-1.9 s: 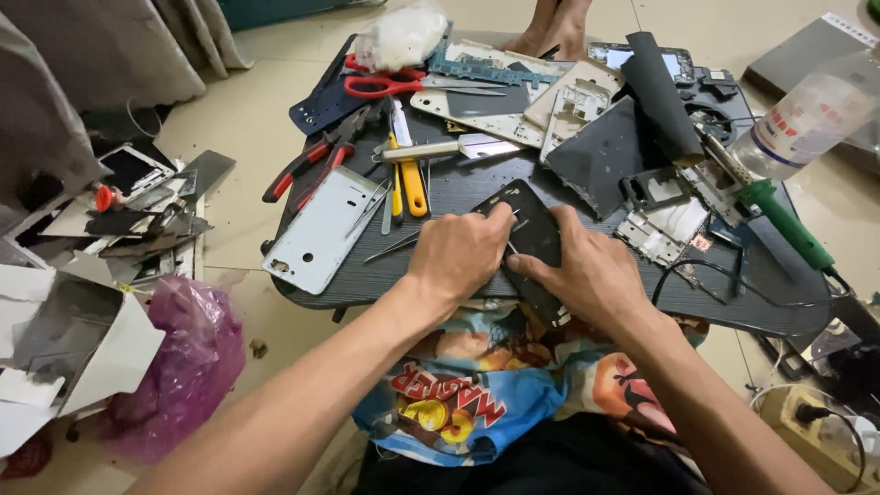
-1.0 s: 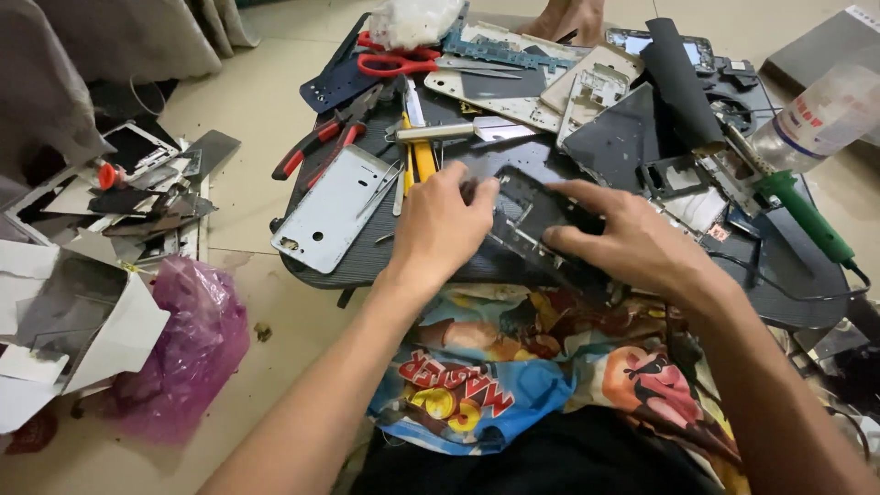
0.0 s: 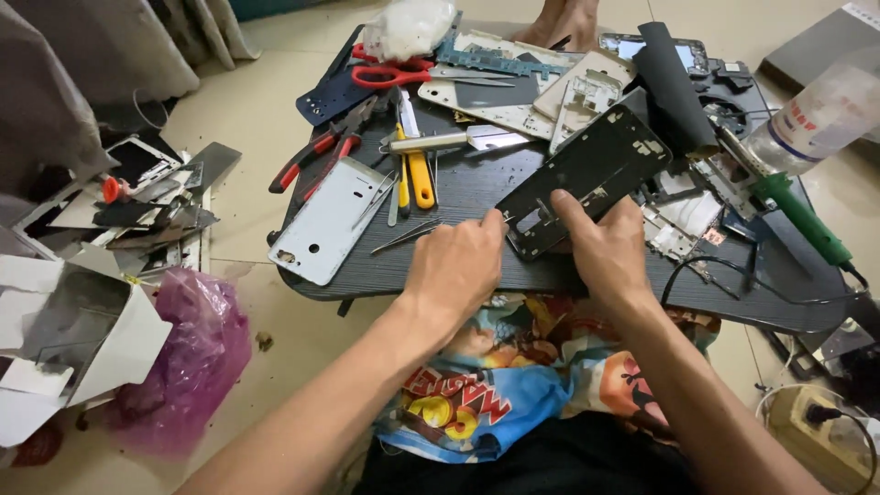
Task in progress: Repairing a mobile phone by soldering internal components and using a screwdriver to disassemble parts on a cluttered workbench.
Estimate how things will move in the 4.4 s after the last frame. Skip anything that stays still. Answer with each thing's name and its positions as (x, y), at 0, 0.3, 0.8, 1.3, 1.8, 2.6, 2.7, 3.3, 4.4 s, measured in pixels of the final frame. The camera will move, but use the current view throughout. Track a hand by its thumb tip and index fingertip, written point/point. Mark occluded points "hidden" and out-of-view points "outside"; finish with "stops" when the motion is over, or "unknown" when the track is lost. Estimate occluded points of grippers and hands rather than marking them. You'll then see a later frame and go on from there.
black phone frame: (583, 180) (585, 180) (585, 178) (587, 180) (586, 177) (590, 173) (588, 173) (572, 166) (573, 169)
left hand: (483, 236)/(487, 237) (485, 239)/(488, 234) (496, 239)/(490, 247) (495, 233)/(487, 241) (510, 227)/(498, 255) (507, 226)/(497, 247) (512, 228)/(500, 248) (510, 237)/(494, 255) (497, 237)/(491, 246)
right hand: (559, 200)/(572, 202) (559, 199)/(566, 202) (571, 195)/(576, 199) (568, 195)/(574, 195) (570, 196)/(577, 192) (572, 192)/(574, 191) (570, 193)/(573, 191) (547, 185)/(554, 200) (559, 179)/(561, 182)

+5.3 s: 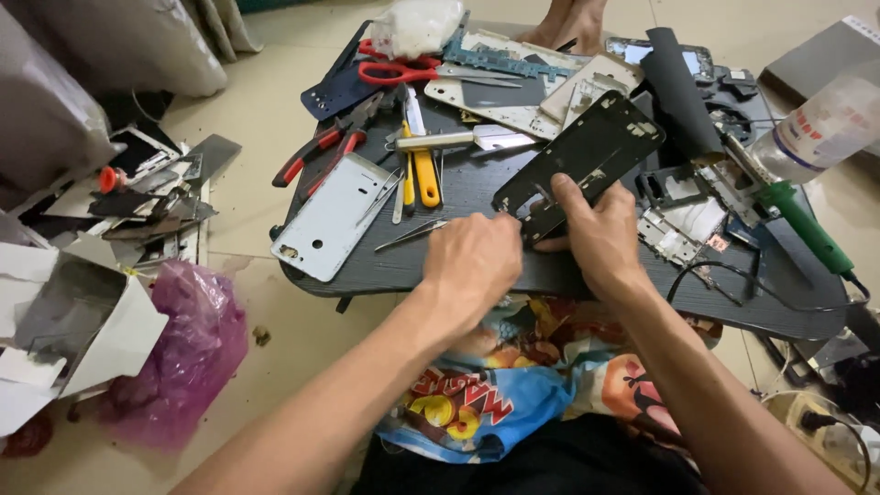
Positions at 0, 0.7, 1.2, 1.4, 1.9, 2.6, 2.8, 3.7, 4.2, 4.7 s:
black phone frame: (579, 166) (599, 200) (601, 203) (605, 202) (609, 203) (599, 207) (599, 205) (598, 215) (609, 214) (606, 214)
left hand: (504, 241)/(498, 252) (500, 223)/(481, 231) (509, 219)/(500, 244) (510, 217)/(510, 247) (511, 224)/(501, 238) (512, 226)/(506, 242) (511, 231)/(506, 243) (523, 236)/(523, 263) (518, 228)/(514, 251) (523, 227)/(519, 247)
right hand: (565, 180)/(567, 185) (591, 204)/(595, 206) (593, 210)/(594, 213) (601, 210)/(600, 213) (602, 203)/(604, 209) (593, 204)/(600, 211) (591, 205)/(594, 215) (595, 212)/(607, 225) (602, 213)/(599, 219) (599, 219)/(609, 220)

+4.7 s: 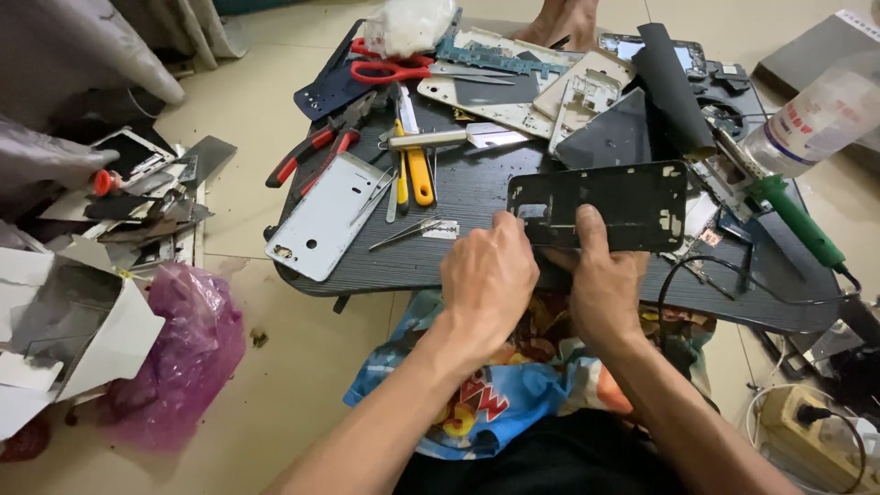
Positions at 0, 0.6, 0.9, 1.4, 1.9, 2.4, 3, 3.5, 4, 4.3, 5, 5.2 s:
black phone frame: (597, 208) (601, 211) (602, 213) (601, 209) (589, 202) (587, 203) (586, 198) (589, 200) (573, 203) stops
thin metal pry blade: hidden hidden hidden hidden hidden hidden hidden (499, 220) (523, 238) (526, 242) hidden hidden
left hand: (514, 222)/(510, 243) (503, 232)/(504, 245) (516, 233)/(516, 253) (513, 221)/(511, 242) (495, 223)/(489, 238) (491, 231)/(482, 245) (496, 235)/(492, 248) (491, 232)/(488, 238) (511, 245)/(508, 252) (509, 247)/(508, 254) (504, 259)/(514, 251) (521, 257)/(525, 259)
right hand: (589, 213)/(599, 214) (595, 211)/(594, 210) (589, 212)/(598, 208) (590, 205)/(595, 212) (588, 197)/(597, 201) (579, 196)/(589, 206) (580, 193)/(588, 209) (584, 179)/(615, 180) (598, 183)/(623, 168) stops

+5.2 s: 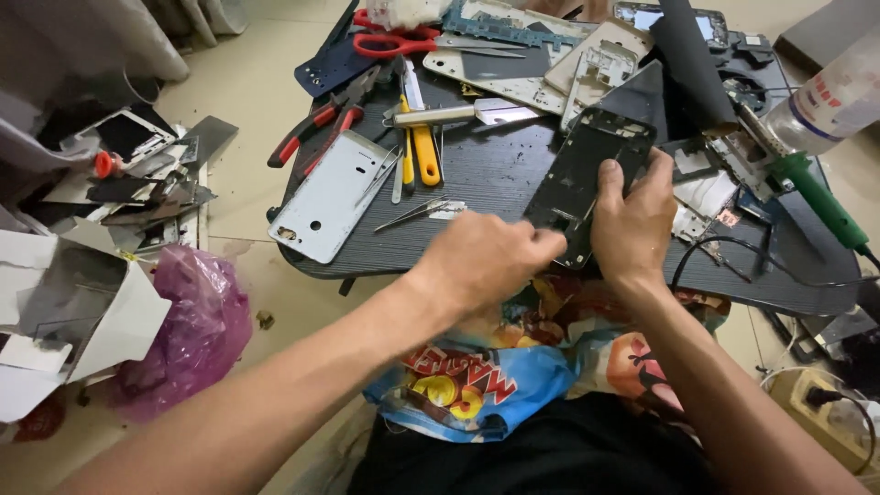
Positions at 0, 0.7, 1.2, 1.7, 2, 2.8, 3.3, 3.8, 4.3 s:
black phone frame: (588, 187) (599, 178) (599, 177) (596, 179) (600, 177) (601, 180) (610, 165) (612, 163) (569, 204)
thin metal pry blade: hidden (535, 220) hidden hidden hidden hidden (509, 190) (553, 174) hidden
left hand: (529, 237)/(533, 239) (525, 222)/(522, 242) (539, 240)/(522, 240) (536, 245)/(528, 233) (535, 235)/(525, 228) (525, 235)/(525, 232) (512, 202)/(513, 201) (554, 190)/(534, 155) (528, 198)/(543, 167)
right hand: (611, 164)/(639, 150) (629, 163)/(655, 151) (630, 162)/(661, 152) (629, 162)/(659, 155) (629, 162)/(659, 155) (631, 163)/(662, 156) (632, 161)/(659, 167) (626, 163)/(591, 166) (800, 167)/(803, 164)

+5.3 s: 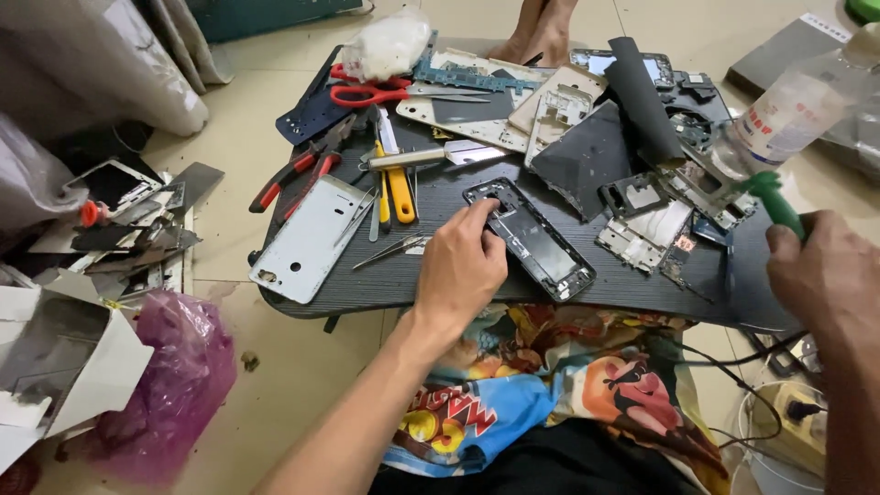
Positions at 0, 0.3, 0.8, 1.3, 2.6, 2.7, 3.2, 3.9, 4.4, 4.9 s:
black phone frame: (529, 238) (530, 241) (530, 241) (530, 241) (540, 220) (540, 217) (544, 219) (538, 226) stops
green-handled soldering iron: (765, 190) (661, 174) (433, 189) (446, 195) (447, 187) (445, 187) (417, 203) (470, 276) (460, 280) (463, 280)
curled black sheet: (643, 100) (643, 100) (643, 100) (640, 102) (433, 110) stops
left hand: (486, 238)/(494, 198) (498, 218)/(496, 226) (464, 216)/(471, 243) (462, 221)/(467, 247) (461, 225)/(444, 217) (461, 225)/(465, 206) (487, 261)/(444, 222) (487, 296)/(482, 271) (467, 300)/(474, 288) (468, 297)/(476, 294)
right hand: (787, 229)/(807, 239) (664, 227)/(647, 243) (559, 241)/(577, 224) (677, 146)/(681, 143) (579, 218)/(576, 200) (584, 210)/(580, 195) (596, 202)/(597, 204) (587, 207)/(592, 209) stops

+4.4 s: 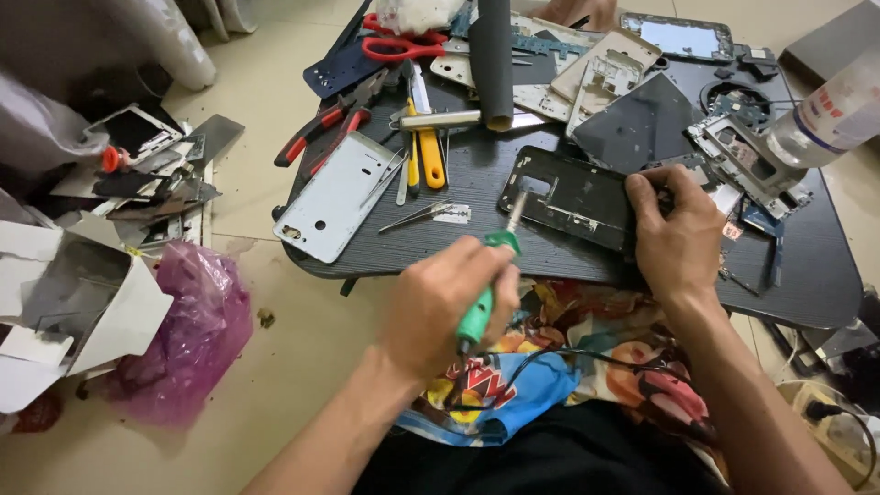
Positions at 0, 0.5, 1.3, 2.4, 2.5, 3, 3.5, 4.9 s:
black phone frame: (580, 199) (576, 200) (606, 138) (591, 146) (593, 146) (587, 149) (591, 145) (599, 143)
green-handled soldering iron: (500, 247) (504, 249) (506, 256) (499, 267) (497, 260) (492, 250) (504, 266) (537, 268)
left hand: (503, 270)/(511, 259) (506, 267)/(514, 265) (513, 280)/(515, 268) (501, 293)/(508, 285) (500, 290)/(504, 278) (497, 278)/(498, 265) (511, 293)/(513, 284) (552, 296)/(555, 279)
right hand: (634, 182)/(639, 185) (629, 185)/(633, 184) (592, 160)/(619, 155) (591, 167)/(605, 168) (593, 166)/(606, 170) (585, 168)/(603, 175) (588, 167)/(606, 171) (592, 167)/(611, 171)

